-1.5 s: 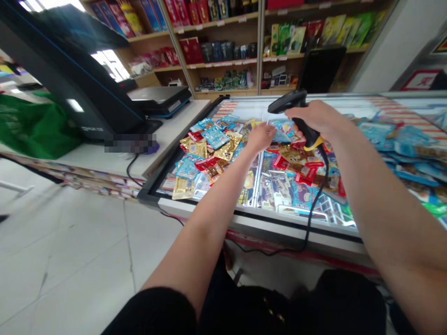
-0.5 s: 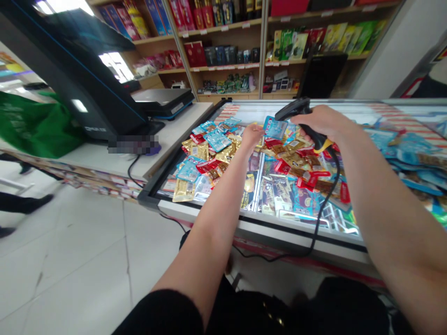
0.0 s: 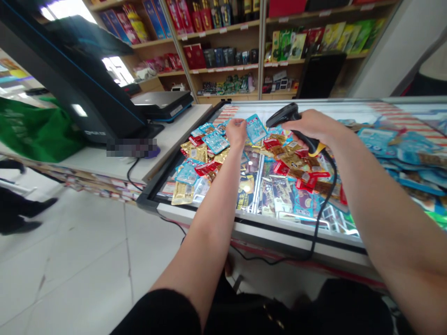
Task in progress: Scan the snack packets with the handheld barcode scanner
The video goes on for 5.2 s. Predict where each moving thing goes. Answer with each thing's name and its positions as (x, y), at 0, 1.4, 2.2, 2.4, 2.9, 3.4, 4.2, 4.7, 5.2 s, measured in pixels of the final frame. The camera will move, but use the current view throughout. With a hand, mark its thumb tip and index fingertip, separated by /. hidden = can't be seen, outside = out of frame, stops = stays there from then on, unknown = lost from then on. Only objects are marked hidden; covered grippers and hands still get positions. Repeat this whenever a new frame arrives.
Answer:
black handheld barcode scanner: (291, 118) (288, 116) (290, 115) (293, 114) (301, 116) (294, 118) (288, 122) stops
blue snack packet: (254, 128) hidden (228, 126) (229, 128) (229, 128) (229, 128) (229, 128) (229, 128) hidden
red-edged snack packet: (275, 143) (275, 143) (275, 143) (275, 143) (278, 143) (263, 134) (256, 130) (256, 129) (234, 125)
right hand: (279, 130)/(292, 132) (279, 129)/(286, 130) (280, 127)/(289, 130) (283, 127)/(294, 132) (293, 127)/(302, 134) (282, 131)/(292, 133) (281, 136)/(290, 140) stops

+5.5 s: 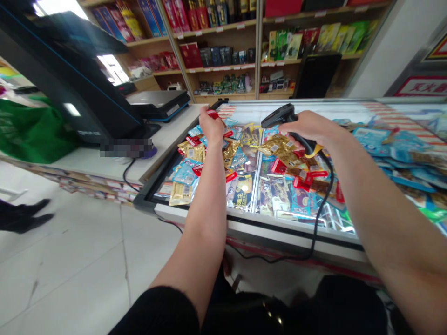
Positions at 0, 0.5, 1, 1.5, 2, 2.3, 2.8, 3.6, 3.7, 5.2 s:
black handheld barcode scanner: (286, 118) (287, 118) (295, 118) (299, 116) (287, 116) (281, 120) (282, 119) (301, 127) (302, 126) (313, 127)
gold snack packet: hidden (270, 145) (270, 145) (271, 141) (255, 128) (253, 124) (254, 122) (229, 130) stops
left hand: (224, 120)/(210, 105) (228, 135)/(218, 127) (267, 135)/(258, 129) (272, 149)/(264, 136) (251, 131)/(252, 129) (252, 127)/(251, 127) (250, 127)/(250, 125) (231, 131)/(224, 124) (233, 130)/(225, 123) (263, 130)/(264, 127)
right hand: (278, 133)/(286, 135) (278, 132)/(287, 134) (286, 132)/(299, 138) (290, 128)/(302, 137) (279, 129)/(289, 136) (274, 135)/(282, 139) (274, 136)/(279, 137) (288, 138)/(297, 141) (289, 138)/(299, 141) (301, 132)/(306, 137)

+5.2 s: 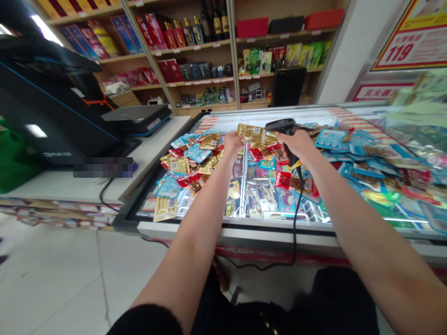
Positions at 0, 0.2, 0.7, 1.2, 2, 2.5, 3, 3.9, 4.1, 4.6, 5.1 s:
black handheld barcode scanner: (285, 132) (284, 134) (283, 134) (281, 134) (288, 132) (289, 133) (286, 134) (278, 136) stops
gold snack packet: (251, 134) (248, 136) (249, 132) (249, 133) (206, 137) (206, 140) (206, 143) (206, 143) (206, 143) (206, 143) hidden
gold snack packet: hidden hidden (266, 140) (266, 140) (266, 140) (266, 140) (272, 141) (247, 139) (247, 139) (244, 137) (231, 148)
left hand: (244, 138)/(245, 135) (243, 138)/(241, 136) (247, 136)/(244, 135) (248, 137)/(244, 135) (206, 133)/(197, 128) (225, 135)/(218, 128) (274, 147)/(263, 141) (242, 135)/(239, 134) (242, 135)/(239, 134) (239, 133)/(238, 132) (229, 142)/(226, 135)
right hand: (276, 138)/(281, 142) (275, 139)/(280, 146) (274, 139)/(280, 146) (272, 140)/(279, 146) (282, 134)/(285, 139) (281, 135)/(285, 140) (280, 137)/(283, 141) (271, 140)/(277, 147) stops

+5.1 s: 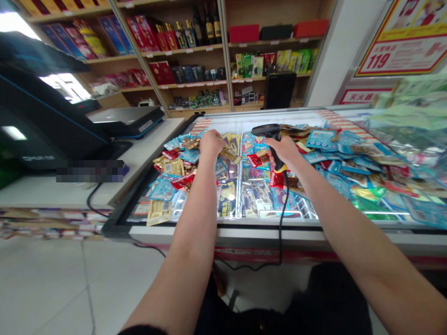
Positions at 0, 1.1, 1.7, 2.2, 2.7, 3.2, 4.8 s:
black handheld barcode scanner: (272, 137) (281, 134) (276, 136) (274, 136) (274, 136) (281, 133) (279, 134)
red-edged snack packet: (258, 159) (256, 150) (243, 140) (243, 140) (239, 138) (225, 145) (224, 149)
left hand: (223, 143)/(220, 136) (256, 157)/(252, 148) (241, 143)/(237, 139) (240, 143)/(236, 139) (236, 141)/(233, 136) (225, 146)/(223, 143) (256, 154)/(246, 134)
right hand: (265, 142)/(270, 147) (274, 138)/(278, 142) (268, 140)/(274, 146) (267, 141)/(273, 146) (267, 141)/(272, 147) (275, 136)/(278, 141) (273, 136)/(276, 144)

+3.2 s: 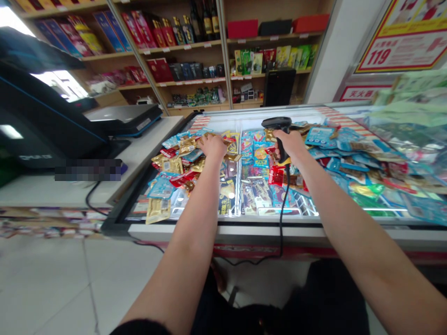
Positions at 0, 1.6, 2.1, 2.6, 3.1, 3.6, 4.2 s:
black handheld barcode scanner: (280, 130) (278, 131) (272, 134) (268, 135) (266, 136) (275, 132) (284, 127)
red-edged snack packet: hidden (257, 149) (240, 136) (235, 135) (234, 134) (228, 136) (222, 144)
left hand: (223, 144)/(221, 141) (255, 152)/(245, 132) (242, 139)/(239, 135) (235, 135)/(234, 131) (234, 135)/(235, 132) (227, 134)/(227, 128) (255, 152)/(253, 145)
right hand: (274, 134)/(277, 138) (272, 134)/(275, 141) (264, 138)/(270, 144) (261, 143)/(271, 152) (261, 146)/(270, 154) (268, 138)/(272, 144) (278, 129)/(281, 134)

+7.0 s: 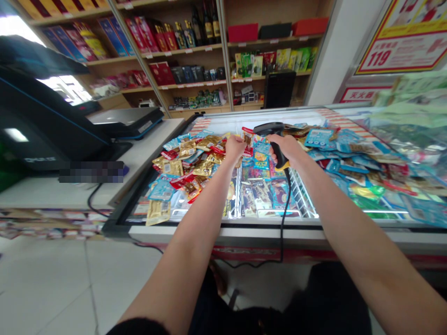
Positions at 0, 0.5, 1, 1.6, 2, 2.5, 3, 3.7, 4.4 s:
black handheld barcode scanner: (274, 135) (273, 135) (276, 134) (281, 132) (281, 132) (279, 134) (277, 135) (267, 138) (266, 140)
red-edged snack packet: (247, 141) (247, 141) (221, 147) (214, 146) (214, 146) (214, 146) (214, 146) hidden hidden
blue snack packet: hidden hidden hidden (260, 155) (260, 155) (251, 148) (243, 138) (235, 135) (235, 136)
left hand: (244, 145)/(244, 144) (242, 144)/(241, 140) (218, 139)/(214, 133) (259, 148)/(258, 140) (264, 149)/(259, 149) (254, 155)/(249, 137) (241, 143)/(238, 134) (233, 141)/(233, 135) (231, 141)/(231, 135)
right hand: (268, 137)/(271, 144) (267, 137)/(271, 144) (270, 135)/(273, 142) (275, 133)/(278, 140) (275, 133)/(278, 140) (273, 135)/(276, 140) (270, 136)/(274, 141) (260, 145)/(268, 153) (260, 146)/(265, 153)

